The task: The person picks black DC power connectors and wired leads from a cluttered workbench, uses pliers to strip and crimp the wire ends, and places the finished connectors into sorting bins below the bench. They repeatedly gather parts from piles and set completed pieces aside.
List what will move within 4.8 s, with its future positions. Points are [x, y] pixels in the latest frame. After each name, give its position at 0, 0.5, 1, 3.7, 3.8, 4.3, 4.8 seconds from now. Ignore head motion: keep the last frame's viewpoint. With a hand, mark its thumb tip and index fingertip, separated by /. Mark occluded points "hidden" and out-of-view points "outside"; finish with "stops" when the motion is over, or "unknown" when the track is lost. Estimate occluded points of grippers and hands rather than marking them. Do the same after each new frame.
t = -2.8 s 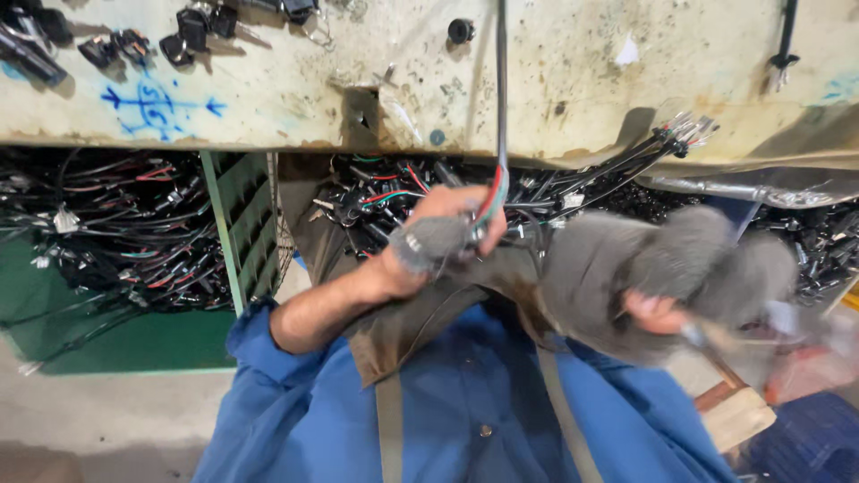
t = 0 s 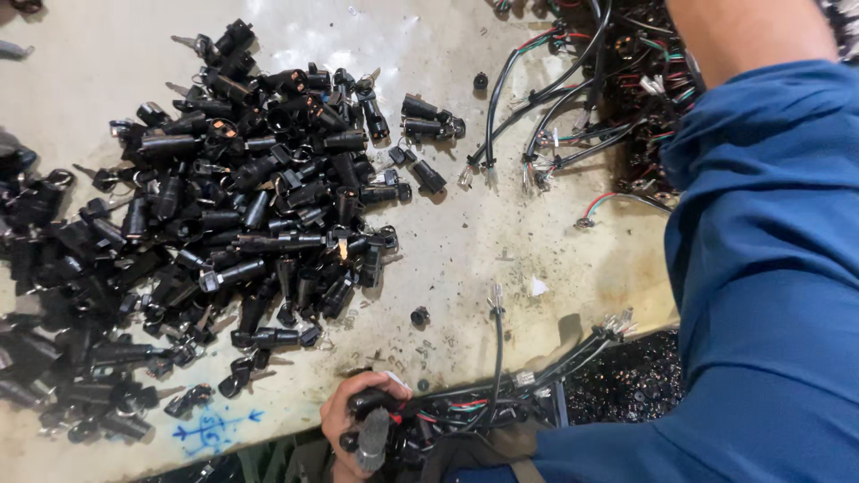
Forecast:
black and red pliers: [378, 413] [379, 395] [386, 397] [362, 379] [362, 378] [382, 390] [380, 386]
bunch of black wired leads: hidden hidden [655, 151] hidden [660, 165] [651, 195] [654, 177]
left hand: [393, 405]/[381, 375] [386, 387]/[380, 359] [387, 384]/[381, 353] [365, 401]/[354, 342] [364, 400]/[355, 343] [365, 383]/[366, 350] [369, 389]/[366, 346]

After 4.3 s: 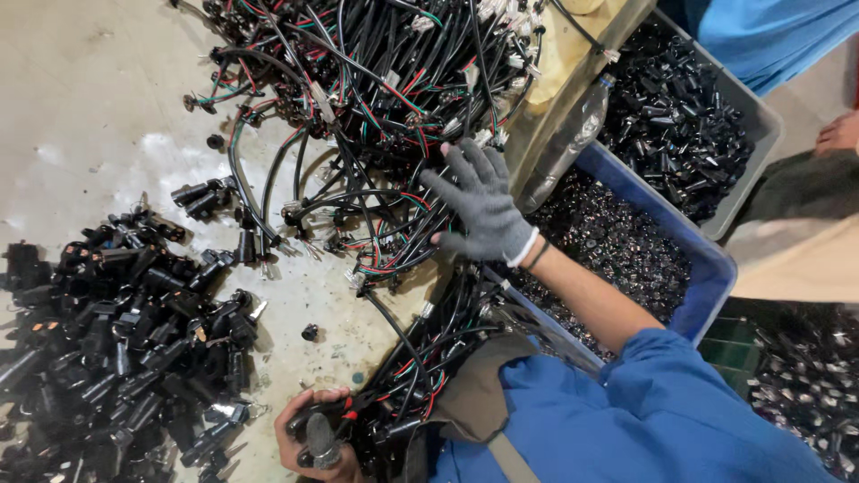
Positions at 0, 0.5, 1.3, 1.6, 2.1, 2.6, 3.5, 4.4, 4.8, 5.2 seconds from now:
black and red pliers: [338, 411] [341, 408] [341, 407] [340, 406] [343, 407] [342, 406] [347, 413] [352, 409] [383, 268] [393, 244]
black lead with coloured wires: [401, 335] [401, 335] [401, 335] [401, 335] [401, 335] [401, 335] [401, 335] [401, 335] [385, 336] [458, 388]
bunch of black wired leads: [396, 114] [388, 101] [370, 98] [347, 101] [366, 112] stops
left hand: [316, 417]/[304, 392] [331, 418]/[308, 389] [327, 402]/[311, 382] [328, 404]/[311, 384] [326, 410]/[309, 386] [327, 414]/[307, 384] [336, 403]/[320, 388] [378, 386]/[341, 387] [421, 357]/[377, 334] [426, 423]/[428, 384]
right hand: [434, 238]/[424, 174] [399, 209]/[379, 155] [390, 181]/[360, 144] [290, 188]/[241, 165] [246, 240]/[249, 211] [238, 220]/[220, 206] [419, 205]/[367, 181] [393, 410]/[346, 362] [384, 257]/[364, 244] [380, 251]/[359, 236]

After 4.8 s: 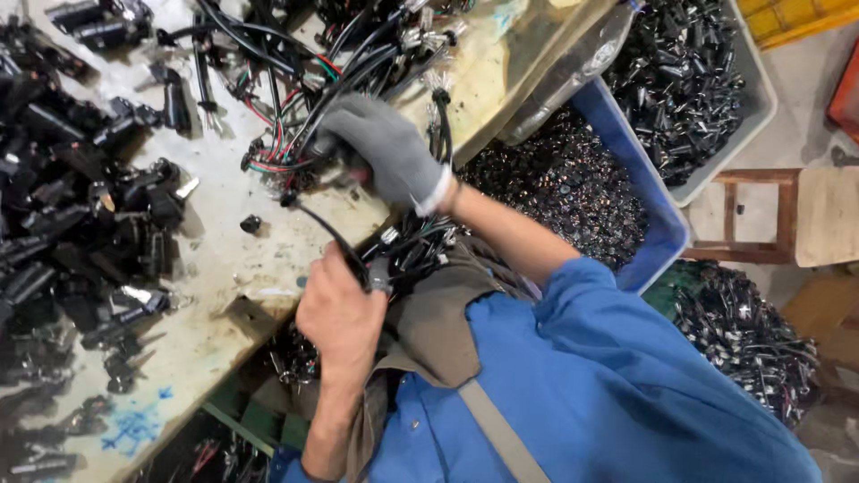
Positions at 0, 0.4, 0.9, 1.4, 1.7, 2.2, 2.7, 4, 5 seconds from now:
black and red pliers: [352, 166] [367, 141] [374, 83] [260, 190] [260, 196] [320, 238] [380, 179] [362, 200] [438, 160]
black lead with coloured wires: [342, 246] [412, 310] [396, 294] [396, 294] [396, 294] [396, 294] hidden hidden hidden
black lock barrel connector: hidden hidden hidden hidden [187, 271] [253, 319] [266, 362] [363, 326] [305, 296]
black lead with coloured wires: hidden hidden hidden hidden hidden hidden hidden [401, 169] [316, 221]
left hand: [379, 273]/[334, 241] [373, 340]/[381, 302] [287, 278]/[274, 239] [210, 251]/[175, 233] [211, 283]/[168, 269] [277, 320]/[237, 304] [267, 367]/[281, 344] [326, 314]/[371, 329] [283, 317]/[313, 286]
right hand: [355, 155]/[333, 131] [350, 148]/[327, 122] [346, 67]/[339, 61] [262, 184]/[247, 161] [258, 179]/[247, 161] [325, 224]/[303, 225] [284, 252]/[263, 217] [344, 269]/[346, 275] [397, 171]/[393, 189]

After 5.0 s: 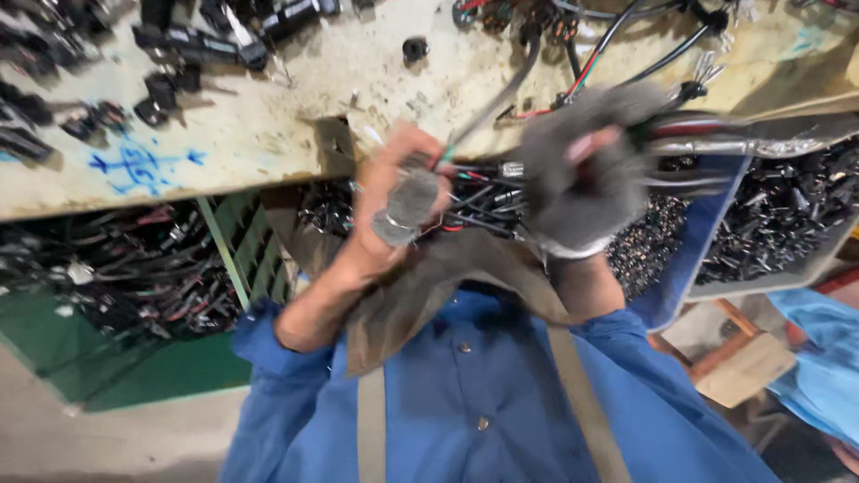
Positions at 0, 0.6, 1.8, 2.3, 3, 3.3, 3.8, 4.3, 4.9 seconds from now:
black and red pliers: [671, 150] hidden [758, 358] [629, 251] [508, 224] [506, 230] [515, 316] [619, 150] hidden
black lead with coloured wires: [494, 105] [499, 240] hidden hidden hidden hidden hidden hidden hidden
black lock barrel connector: hidden hidden [330, 216] [416, 216] [435, 233] [429, 230] [422, 224] [442, 264] hidden
black lead with coloured wires: hidden hidden [617, 107] [538, 189] [473, 264] [469, 256] [446, 220] [466, 161] hidden
left hand: [388, 177]/[427, 164] [423, 255]/[457, 228] [293, 247]/[313, 188] [420, 227]/[437, 231] [453, 250]/[419, 218] [453, 235]/[428, 213] [462, 234]/[434, 217] [423, 217]/[487, 204] [449, 243]/[465, 218]
right hand: [613, 122]/[590, 136] outside [603, 176]/[604, 169] [551, 209]/[564, 209] [467, 228]/[462, 194] [446, 232]/[459, 203] [452, 268]/[454, 231] [495, 188]/[497, 167] [707, 35]/[719, 47]

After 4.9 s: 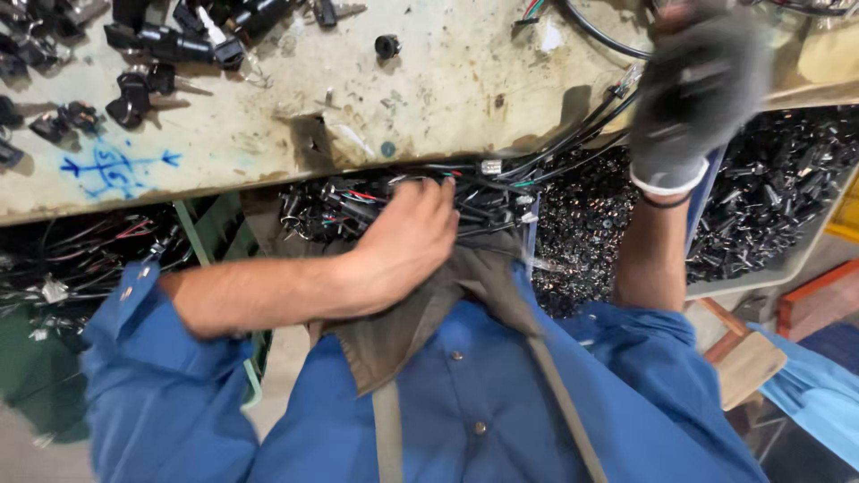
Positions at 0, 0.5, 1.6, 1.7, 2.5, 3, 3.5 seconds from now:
black and red pliers: hidden hidden [541, 198] [557, 190] [642, 221] [486, 234] [478, 248]
black lock barrel connector: hidden hidden [420, 199] [426, 195] [425, 218] [437, 229] [432, 225]
black lead with coloured wires: hidden hidden [455, 198] [463, 196] [474, 122] [489, 100] [453, 95]
left hand: [431, 244]/[445, 220] [248, 55]/outside [424, 200]/[418, 201] [423, 202]/[425, 198] [454, 236]/[446, 222] [451, 232]/[424, 202] [440, 234]/[429, 210]
right hand: [662, 33]/[674, 44] [566, 33]/outside [474, 193]/[490, 187] [468, 192]/[489, 182] [515, 275]/[511, 236] [449, 218]/[454, 195] [447, 237]/[453, 211]

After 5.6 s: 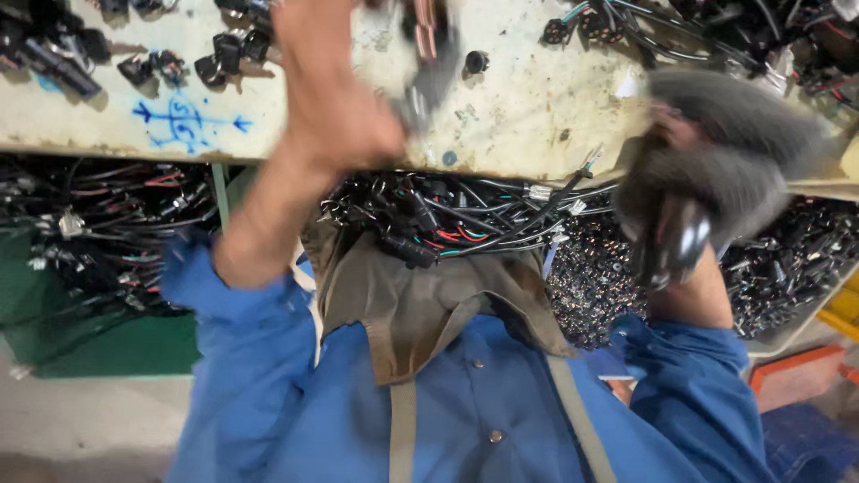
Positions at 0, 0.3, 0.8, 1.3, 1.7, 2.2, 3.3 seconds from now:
black and red pliers: [671, 239] [573, 145] [716, 213] [766, 345] [617, 165] hidden [533, 36]
black lock barrel connector: [427, 30] [491, 41] [456, 200] [471, 235] [469, 244] hidden hidden
black lead with coloured wires: hidden [561, 198] [625, 93] [558, 160] [528, 116] [511, 234] hidden
left hand: [428, 79]/[427, 33] [472, 61]/[487, 12] [482, 226]/[470, 192] [488, 248]/[490, 239] [491, 231]/[493, 241] [423, 221]/[432, 198] [496, 240]/[488, 178]
right hand: [612, 132]/[626, 116] [547, 150]/[545, 134] [521, 159]/[523, 146] [585, 290]/[590, 268] [576, 204]/[568, 206] unknown

